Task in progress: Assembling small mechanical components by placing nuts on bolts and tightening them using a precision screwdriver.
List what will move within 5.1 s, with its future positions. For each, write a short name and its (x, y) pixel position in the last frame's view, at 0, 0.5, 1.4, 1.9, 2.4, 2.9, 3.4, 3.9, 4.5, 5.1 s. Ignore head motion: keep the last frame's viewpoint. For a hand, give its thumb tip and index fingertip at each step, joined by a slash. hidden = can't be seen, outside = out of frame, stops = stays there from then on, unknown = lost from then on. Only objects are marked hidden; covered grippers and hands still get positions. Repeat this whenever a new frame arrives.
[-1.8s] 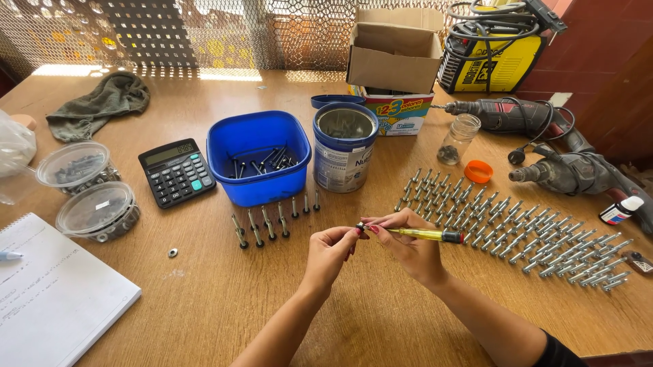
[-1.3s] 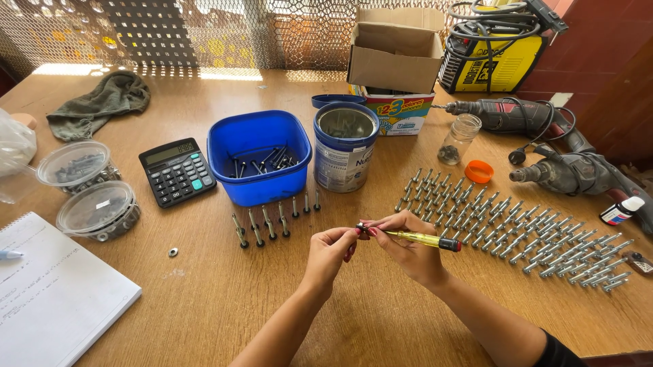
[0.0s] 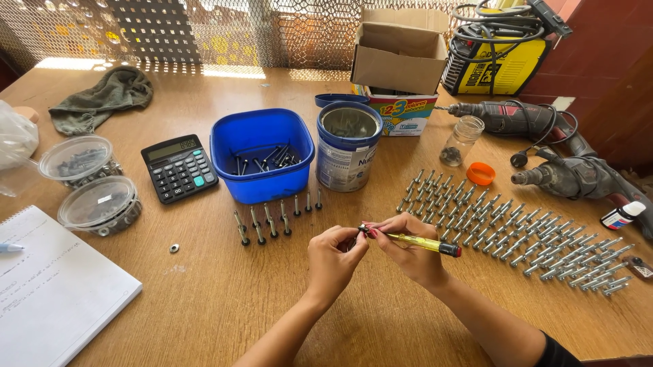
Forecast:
left hand: (362, 236)/(366, 237) (361, 238)/(363, 239) (361, 239)/(363, 241) (366, 235)/(371, 236) (361, 229)/(371, 236) (361, 234)/(357, 250) (362, 232)/(358, 245) (361, 234)/(357, 239) (358, 227)/(368, 236) (357, 229)/(363, 241)

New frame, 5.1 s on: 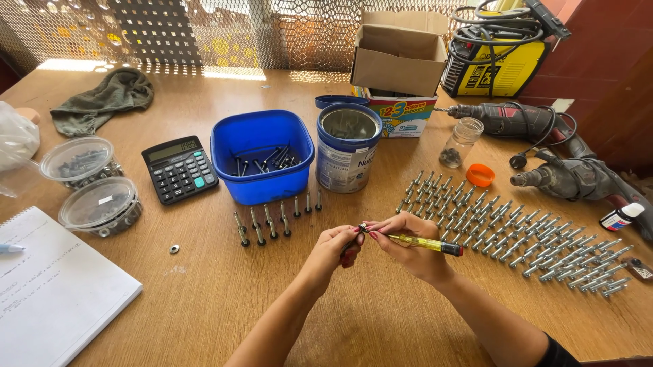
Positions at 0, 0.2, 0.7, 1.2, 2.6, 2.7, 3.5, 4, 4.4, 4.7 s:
yellow precision screwdriver: (422, 243) (424, 244) (423, 241) (426, 240) (426, 242) (423, 242) (425, 238) (423, 238) (414, 236) (412, 232)
silver bolt with washer: (354, 239) (352, 241) (363, 232) (355, 243) (354, 244) (360, 235) (362, 232) (363, 230) (348, 227) (352, 219)
left hand: (357, 230)/(362, 242) (358, 230)/(364, 240) (363, 237)/(357, 248) (362, 233)/(364, 249) (362, 236)/(355, 251) (362, 238)/(357, 252) (363, 237)/(361, 257) (362, 236)/(360, 258) (349, 219)/(347, 240) (353, 220)/(364, 217)
right hand: (371, 236)/(380, 235) (370, 235)/(379, 236) (370, 234)/(378, 234) (372, 235)/(381, 233) (369, 239)/(378, 238) (368, 237)/(378, 237) (370, 235)/(379, 233) (370, 234)/(379, 232) (369, 232)/(375, 229) (381, 222)/(362, 223)

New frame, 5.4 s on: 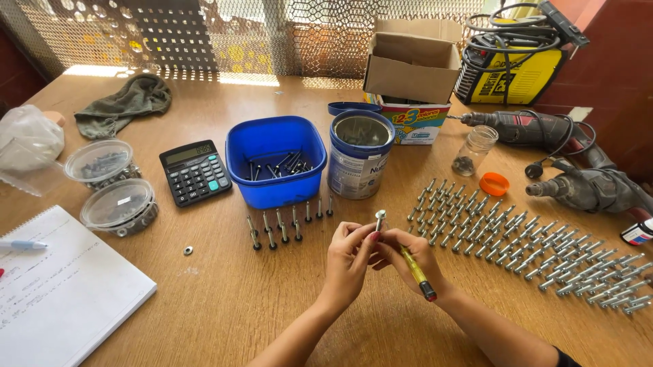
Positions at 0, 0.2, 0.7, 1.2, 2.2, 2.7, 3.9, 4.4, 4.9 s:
yellow precision screwdriver: (415, 269) (416, 257) (401, 199) (391, 124) (362, 145) (341, 220) (390, 288) (445, 251) (449, 237)
silver bolt with washer: (379, 224) (386, 214) (363, 157) (360, 121) hidden hidden hidden hidden hidden
silver bolt with washer: (330, 206) (330, 206) (330, 206) (330, 206) (330, 206) (331, 207) (369, 241) (367, 250) (374, 257)
left hand: (374, 236)/(379, 223) (379, 245)/(375, 228) (403, 284)/(389, 253) (404, 287)/(398, 265) (401, 286)/(395, 267) (399, 288)/(396, 280) (367, 236)/(381, 233) (372, 237)/(383, 246) (378, 241)/(386, 255)
right hand: (377, 249)/(370, 242) (383, 234)/(378, 226) (364, 174)/(365, 170) (365, 113)/(372, 116) (359, 141)/(358, 144) (321, 199)/(323, 190) (372, 269)/(376, 259) (404, 237)/(401, 230) (402, 243)/(403, 231)

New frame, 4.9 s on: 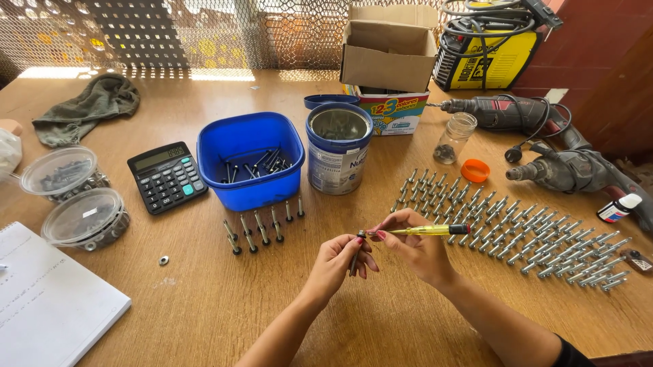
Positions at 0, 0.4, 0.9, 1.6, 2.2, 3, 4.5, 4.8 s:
yellow precision screwdriver: (428, 230) (426, 244) (427, 243) (425, 244) (424, 244) stops
right hand: (382, 239)/(383, 226) (378, 247)/(378, 237) stops

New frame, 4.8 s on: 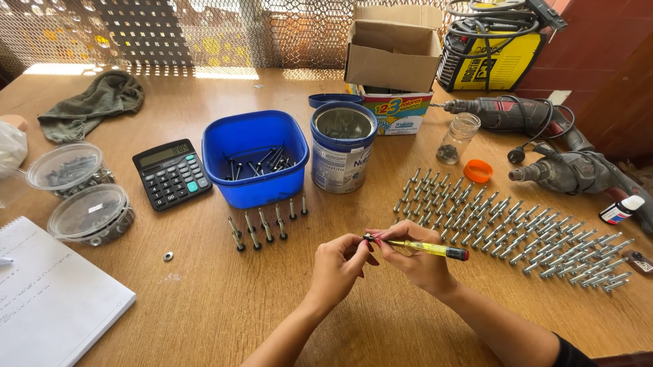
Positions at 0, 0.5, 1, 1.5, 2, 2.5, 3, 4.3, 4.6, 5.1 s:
left hand: (368, 244)/(375, 253) (366, 245)/(372, 251) (366, 246)/(368, 252) (366, 247)/(369, 252) (367, 248)/(367, 256) (370, 248)/(375, 247) (371, 245)/(373, 243) (366, 244)/(367, 240) (369, 244)/(373, 245) (368, 246)/(371, 244)

